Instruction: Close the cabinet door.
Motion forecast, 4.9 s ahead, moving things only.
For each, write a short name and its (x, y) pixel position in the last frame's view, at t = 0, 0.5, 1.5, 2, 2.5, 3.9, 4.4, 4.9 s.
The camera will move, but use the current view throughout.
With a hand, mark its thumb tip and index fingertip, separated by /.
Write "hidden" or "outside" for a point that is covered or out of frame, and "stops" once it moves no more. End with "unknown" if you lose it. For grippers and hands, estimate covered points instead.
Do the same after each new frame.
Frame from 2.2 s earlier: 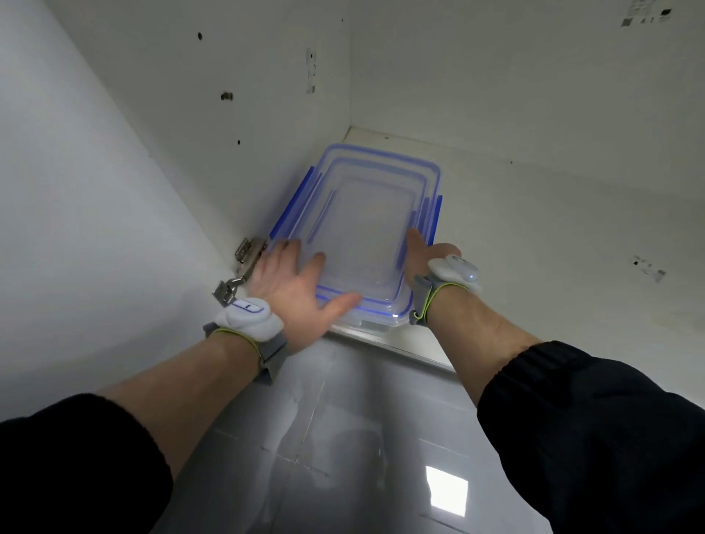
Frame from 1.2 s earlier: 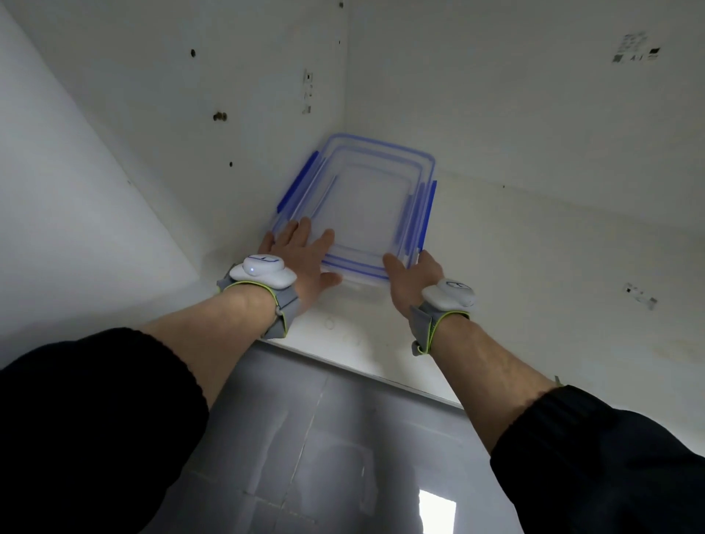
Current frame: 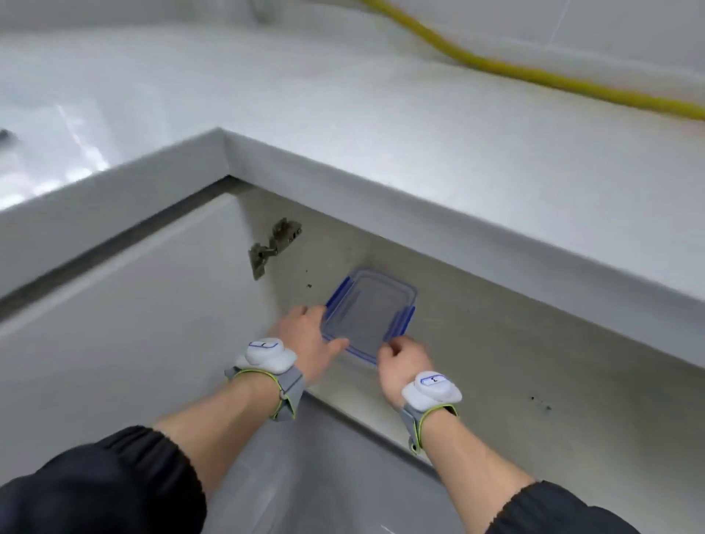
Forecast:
white cabinet door: (116, 347) (116, 347) (127, 408) (131, 411) (171, 418) (313, 383) (357, 355) (376, 353)
left hand: (348, 334)/(324, 305) (260, 295)/(219, 259) outside outside outside (406, 491)/(373, 514) (485, 454)/(491, 380) (575, 413)/(584, 416)
right hand: (386, 345)/(379, 349) (337, 287)/(329, 319) outside outside outside outside (627, 501)/outside (664, 447)/(634, 420)

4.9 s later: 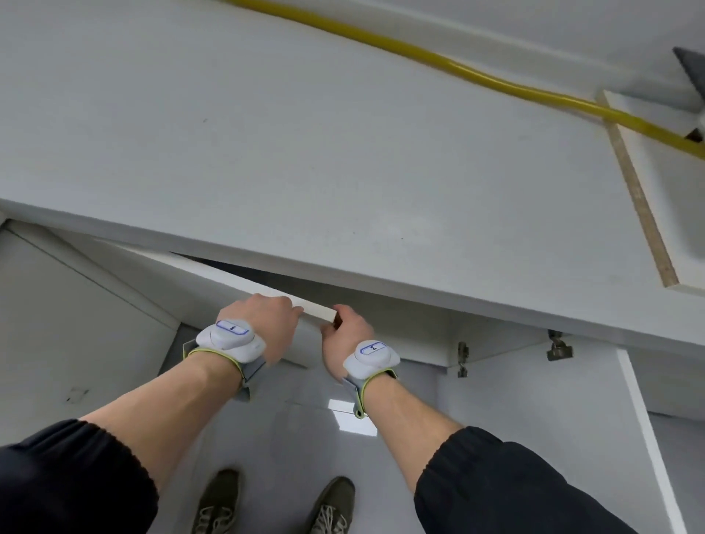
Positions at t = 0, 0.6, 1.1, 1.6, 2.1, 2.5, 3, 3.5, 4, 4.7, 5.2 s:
white cabinet door: (215, 299) (206, 304) (261, 294) stops
white cabinet door: (573, 424) (573, 424) (573, 424) outside (665, 518) (648, 507) (605, 515) (543, 476) (487, 414) (442, 358) (432, 340)
left hand: (283, 320)/(281, 322) (351, 334)/(329, 337) (467, 447)/(442, 432) outside outside outside outside outside (421, 442)/(402, 443) (334, 354)/(337, 370) (332, 325)/(329, 340)
right hand: (325, 323)/(328, 309) (381, 344)/(387, 328) (501, 485)/(501, 458) outside outside outside outside outside (394, 464)/(396, 470) (343, 358)/(354, 373) (340, 322)/(350, 340)

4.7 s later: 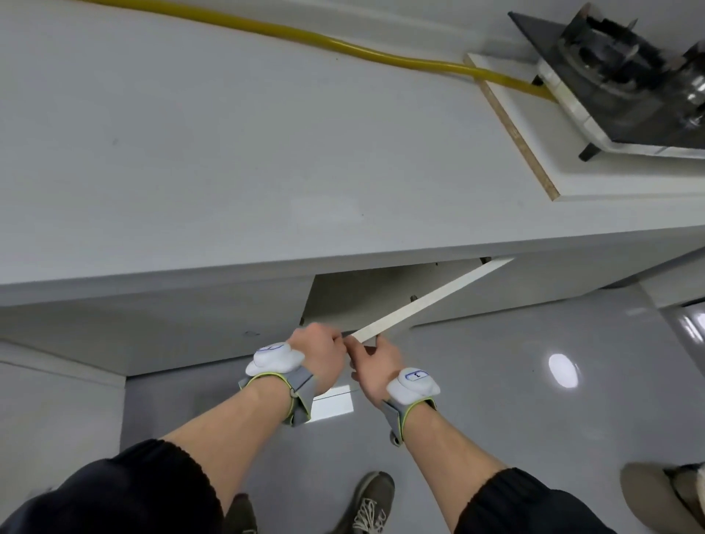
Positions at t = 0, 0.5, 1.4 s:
white cabinet door: (424, 305) (409, 293) (423, 281)
left hand: (335, 336)/(341, 348) (324, 311)/(323, 326) (322, 285)/(322, 288)
right hand: (344, 336)/(354, 347) (328, 306)/(339, 320) (336, 294)/(339, 290)

